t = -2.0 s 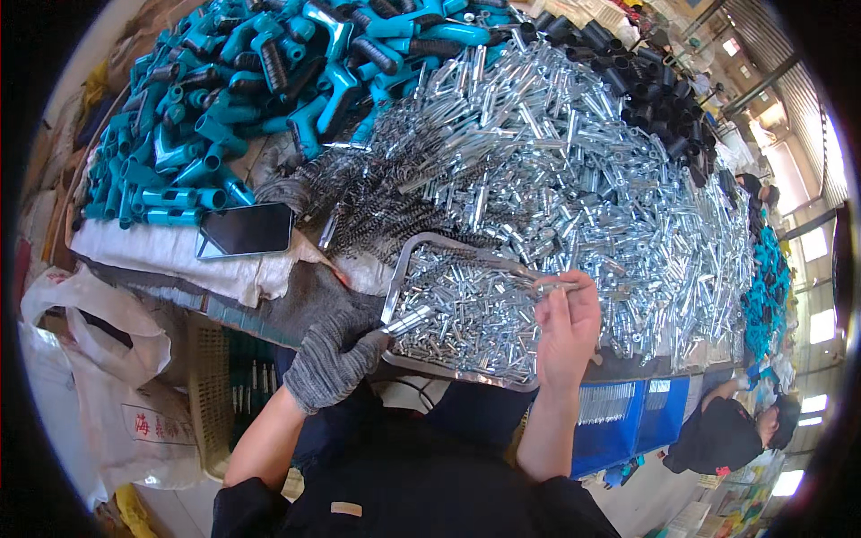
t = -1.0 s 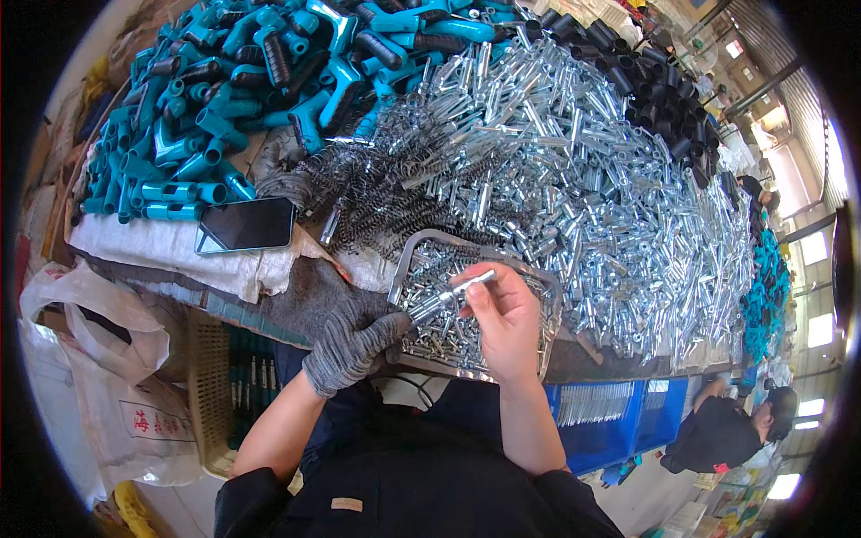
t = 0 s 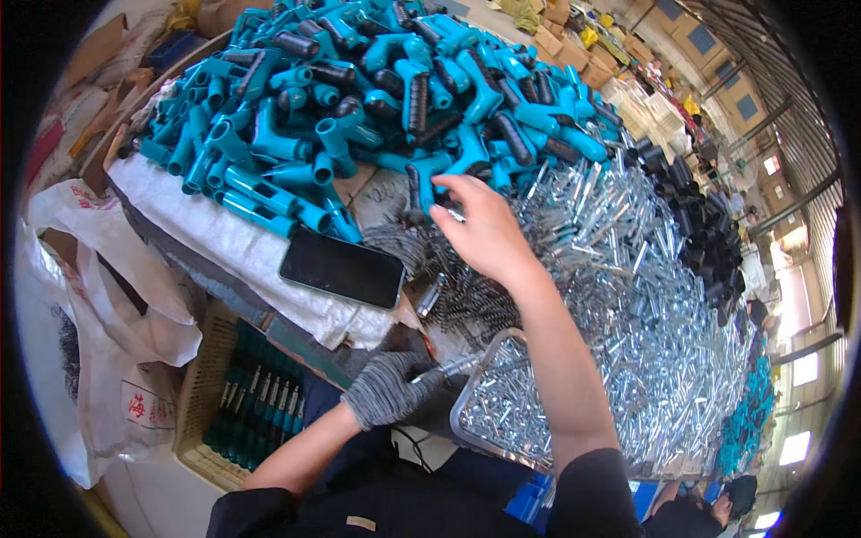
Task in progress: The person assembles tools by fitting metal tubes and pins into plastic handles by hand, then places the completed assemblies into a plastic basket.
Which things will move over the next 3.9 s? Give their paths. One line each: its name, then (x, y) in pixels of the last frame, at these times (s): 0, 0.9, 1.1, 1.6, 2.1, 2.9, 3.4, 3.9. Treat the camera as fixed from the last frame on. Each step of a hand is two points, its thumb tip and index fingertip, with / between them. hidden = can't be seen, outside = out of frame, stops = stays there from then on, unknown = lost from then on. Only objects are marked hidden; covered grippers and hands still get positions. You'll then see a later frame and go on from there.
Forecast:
thick silver metal tube: (437, 374) (440, 373) (451, 374) (473, 443) hidden hidden (513, 447) (501, 433)
slim silver metal rod: (467, 360) (472, 362) (482, 367) hidden hidden hidden hidden (532, 423)
teal slotted plastic sleeve: hidden (581, 339) (571, 402) (528, 436) (520, 446) (506, 432) (566, 426) (527, 465)
left hand: (435, 374)/(430, 367) (445, 377)/(438, 371) (450, 386)/(441, 382) (474, 447)/(466, 438) (484, 427)/(476, 428) (497, 449)/(493, 433) (511, 461)/(499, 452) (503, 451)/(500, 419)
right hand: (442, 207)/(446, 178) (581, 335)/(608, 302) (588, 393)/(596, 377) (551, 426)/(546, 419) (557, 437)/(538, 436) (530, 421)/(517, 423) (598, 407)/(588, 412) (549, 416)/(538, 423)

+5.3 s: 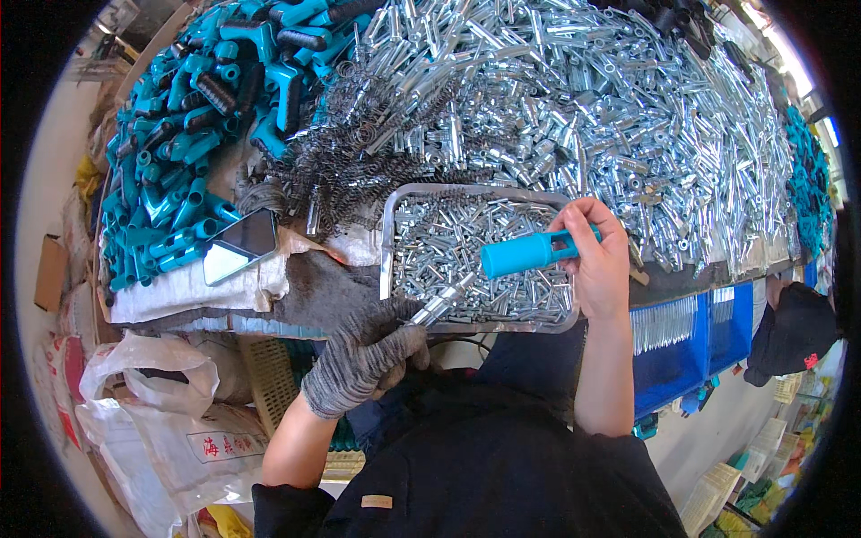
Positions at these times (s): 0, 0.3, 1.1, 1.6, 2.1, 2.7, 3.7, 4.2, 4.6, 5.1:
thick silver metal tube: (433, 308) (437, 316) hidden hidden hidden hidden (536, 337) (535, 357) (562, 335) (551, 351)
teal slotted plastic sleeve: (538, 250) (515, 270) (442, 313) (396, 271) (432, 272) (490, 254) (519, 257) (531, 272) (563, 255) (533, 266)
left hand: (418, 326)/(427, 321) (425, 330)/(431, 334) (413, 302)/(432, 301) (395, 297)/(395, 284) (431, 301)/(430, 285) (477, 302)/(466, 263) (493, 263)/(482, 251) (544, 286)/(535, 265) (490, 265)/(494, 255) (521, 276)/(513, 266)
right hand: (569, 211)/(566, 216) (529, 236)/(530, 230) (469, 274)/(461, 287) (467, 291)/(470, 277) (456, 282)/(459, 276) (497, 267)/(473, 241) (540, 256)/(515, 235) (551, 287)/(522, 247) (575, 250)/(552, 234) (558, 254)/(510, 244)

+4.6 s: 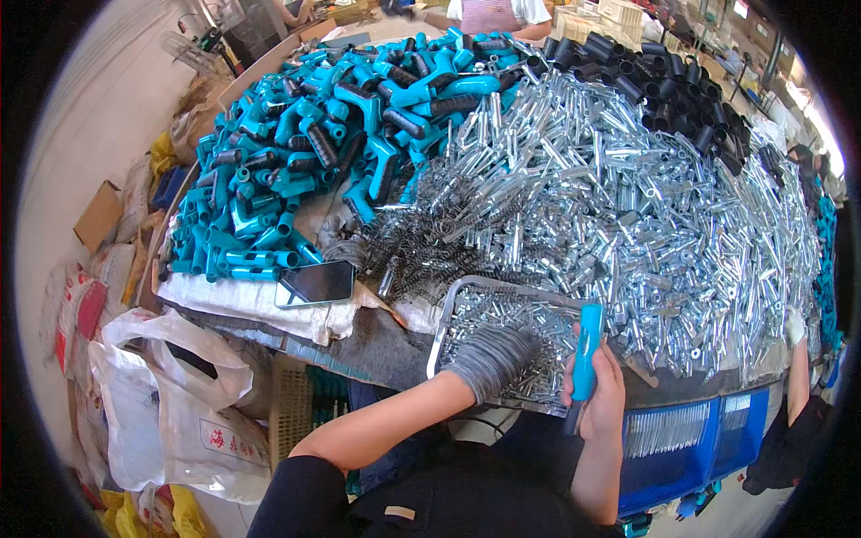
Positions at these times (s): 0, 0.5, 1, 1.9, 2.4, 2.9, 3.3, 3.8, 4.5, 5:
thick silver metal tube: (573, 418) (560, 430) (572, 429) (604, 404) (615, 417) (529, 473) (531, 463) (550, 433) stops
teal slotted plastic sleeve: (587, 352) (560, 357) (598, 354) (613, 352) (625, 364) (508, 442) (516, 436) (555, 378) stops
black plastic collar: hidden hidden hidden (658, 111) (598, 325) (583, 336) (571, 344) (558, 353) (552, 354) (550, 354)
left hand: (526, 353)/(531, 345) (549, 363)/(544, 355) (581, 362)/(565, 352) (657, 139)/(653, 114) (609, 356)/(620, 306) (514, 418)/(510, 397) (524, 403)/(548, 345) (472, 261)/(470, 253) (458, 212)/(432, 211) (462, 200)/(446, 194)
right hand: (597, 349)/(581, 334) (582, 350)/(546, 337) (621, 357)/(568, 341) (621, 357)/(601, 347) (640, 371)/(604, 370) (515, 423)/(487, 431) (516, 395)/(489, 421) (572, 356)/(538, 369) (566, 357)/(534, 370) (560, 359)/(532, 369)

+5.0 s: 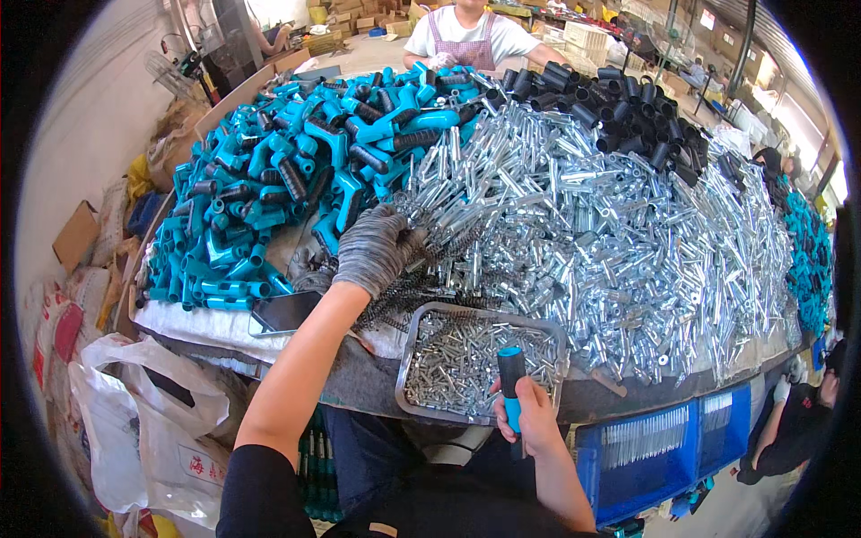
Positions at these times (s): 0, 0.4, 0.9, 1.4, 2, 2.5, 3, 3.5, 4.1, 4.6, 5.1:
thick silver metal tube: (519, 447) (518, 447) hidden hidden hidden hidden hidden hidden (501, 487) (518, 473) (533, 460)
teal slotted plastic sleeve: (513, 394) (513, 394) (508, 398) (498, 383) (525, 377) (534, 374) (510, 390) (493, 400) (481, 444) (473, 459) (522, 411)
black plastic collar: (511, 373) (512, 374) (506, 376) (495, 377) (524, 364) (533, 360) (506, 382) (489, 388) (473, 419) (458, 442) (520, 382)
dark coil spring: hidden (438, 238) (478, 296) (490, 338) hidden hidden hidden hidden hidden hidden hidden
teal and black pistol-grip handle: (348, 192) (348, 192) (348, 192) (348, 192) (349, 180) (448, 212) (483, 290) (471, 328) (467, 341) (415, 389) (506, 310)
left hand: (420, 232)/(405, 226) (431, 228)/(412, 232) (467, 311)/(471, 299) (491, 336)/(493, 328) (363, 182)/(345, 169) (421, 212)/(423, 183) (464, 285)/(467, 255) (487, 337)/(470, 305) (432, 318)/(457, 311) (461, 287)/(492, 282) (458, 261)/(490, 275)
right hand: (521, 376)/(496, 389) (524, 377)/(496, 391) (514, 380)/(494, 392) (497, 388)/(491, 385) (525, 373)/(516, 383) (528, 375)/(521, 384) (503, 398)/(514, 393) (488, 405)/(494, 398) (499, 416)/(452, 443) (471, 451)/(441, 452) (519, 394)/(488, 402)

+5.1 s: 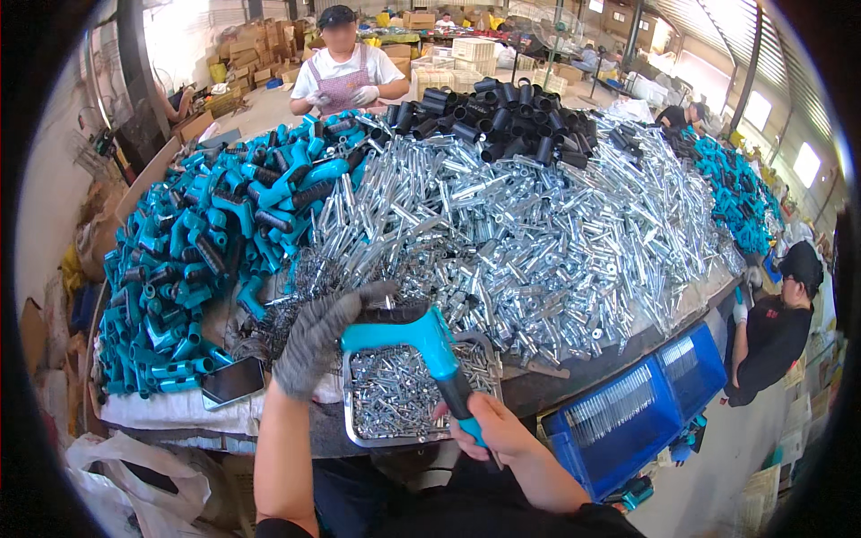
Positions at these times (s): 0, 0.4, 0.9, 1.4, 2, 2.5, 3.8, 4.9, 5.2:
thick silver metal tube: (494, 459) hidden hidden hidden (476, 472) (426, 457) hidden hidden hidden
teal slotted plastic sleeve: (467, 418) (435, 464) (456, 424) (444, 393) (477, 423) (424, 405) (452, 414) (457, 409) (454, 398)
black plastic collar: (456, 393) (419, 447) (444, 399) (434, 382) (476, 388) (419, 370) (464, 386) (471, 379) (459, 368)
teal and black pistol-grip handle: (414, 332) (361, 392) (403, 359) (411, 305) (471, 306) (436, 303) (499, 319) (511, 314) (492, 298)
flat metal file blade: (545, 369) (545, 369) (545, 369) (545, 369) (545, 369) (548, 370) (452, 418) (465, 406) (533, 360)
left hand: (355, 300)/(392, 305) (376, 313)/(400, 320) (413, 365)/(429, 352) (383, 296)/(392, 284) (481, 417)/(481, 397) (415, 391)/(428, 397) (471, 425)/(461, 403) (476, 416)/(466, 398) (456, 388)/(459, 392)
right hand: (458, 404)/(433, 418) (432, 453)/(413, 474) (451, 405)/(441, 428) (426, 397)/(434, 400) (498, 396)/(456, 423) (552, 384)/(560, 370) (474, 417)/(475, 423) (485, 407)/(486, 419) (539, 377)/(532, 393)

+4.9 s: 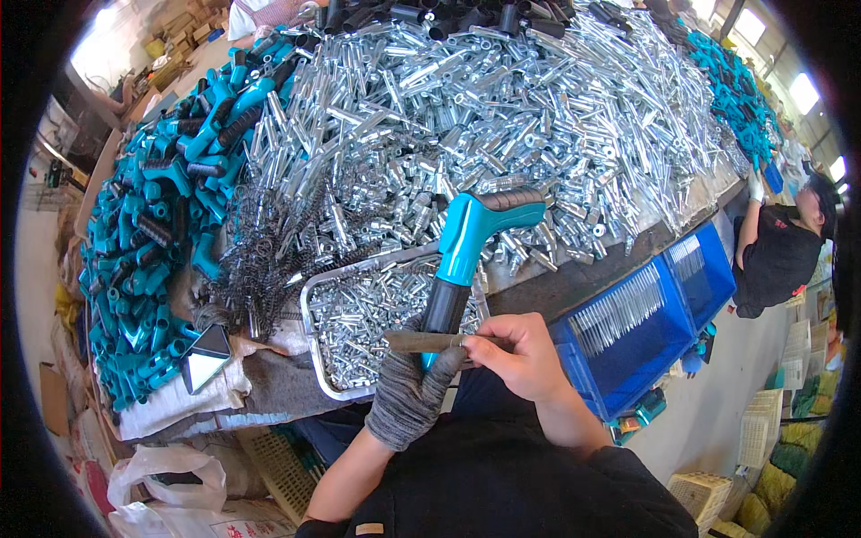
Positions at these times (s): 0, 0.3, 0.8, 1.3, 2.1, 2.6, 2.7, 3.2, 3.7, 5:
thick silver metal tube: hidden hidden hidden hidden hidden (430, 343) (464, 337) (585, 308) (553, 318) (459, 402)
teal slotted plastic sleeve: (433, 347) (424, 336) (417, 338) (423, 351) (370, 318) (412, 277) (458, 265) (655, 287) (609, 330) (538, 385)
black plastic collar: (445, 307) (426, 297) (422, 295) (436, 305) (363, 273) (391, 230) (439, 224) (688, 277) (645, 337) (582, 371)
teal and black pistol-grip handle: (478, 222) (445, 206) (440, 187) (467, 198) (362, 170) (370, 127) (415, 116) (736, 253) (726, 336) (654, 338)
flat metal file blade: (441, 343) (521, 276) (431, 346) (428, 353) (508, 293) (517, 280) (529, 292) stops
left hand: (456, 354)/(442, 331) (423, 327)/(432, 325) (412, 353)/(415, 316) (451, 360)/(439, 332) (366, 304)/(381, 296) (411, 261)/(416, 246) (462, 256)/(463, 240) (458, 234)/(443, 205) (428, 231)/(426, 213) (415, 412)/(425, 393)
right hand: (466, 342)/(471, 354) (531, 297)/(524, 318) (455, 348)/(461, 360) (455, 352)/(458, 359) (535, 290)/(530, 304) (536, 277)/(548, 275) (531, 286)/(544, 274) (620, 270)/(602, 292) (553, 317)/(561, 308) (466, 399)/(450, 384)

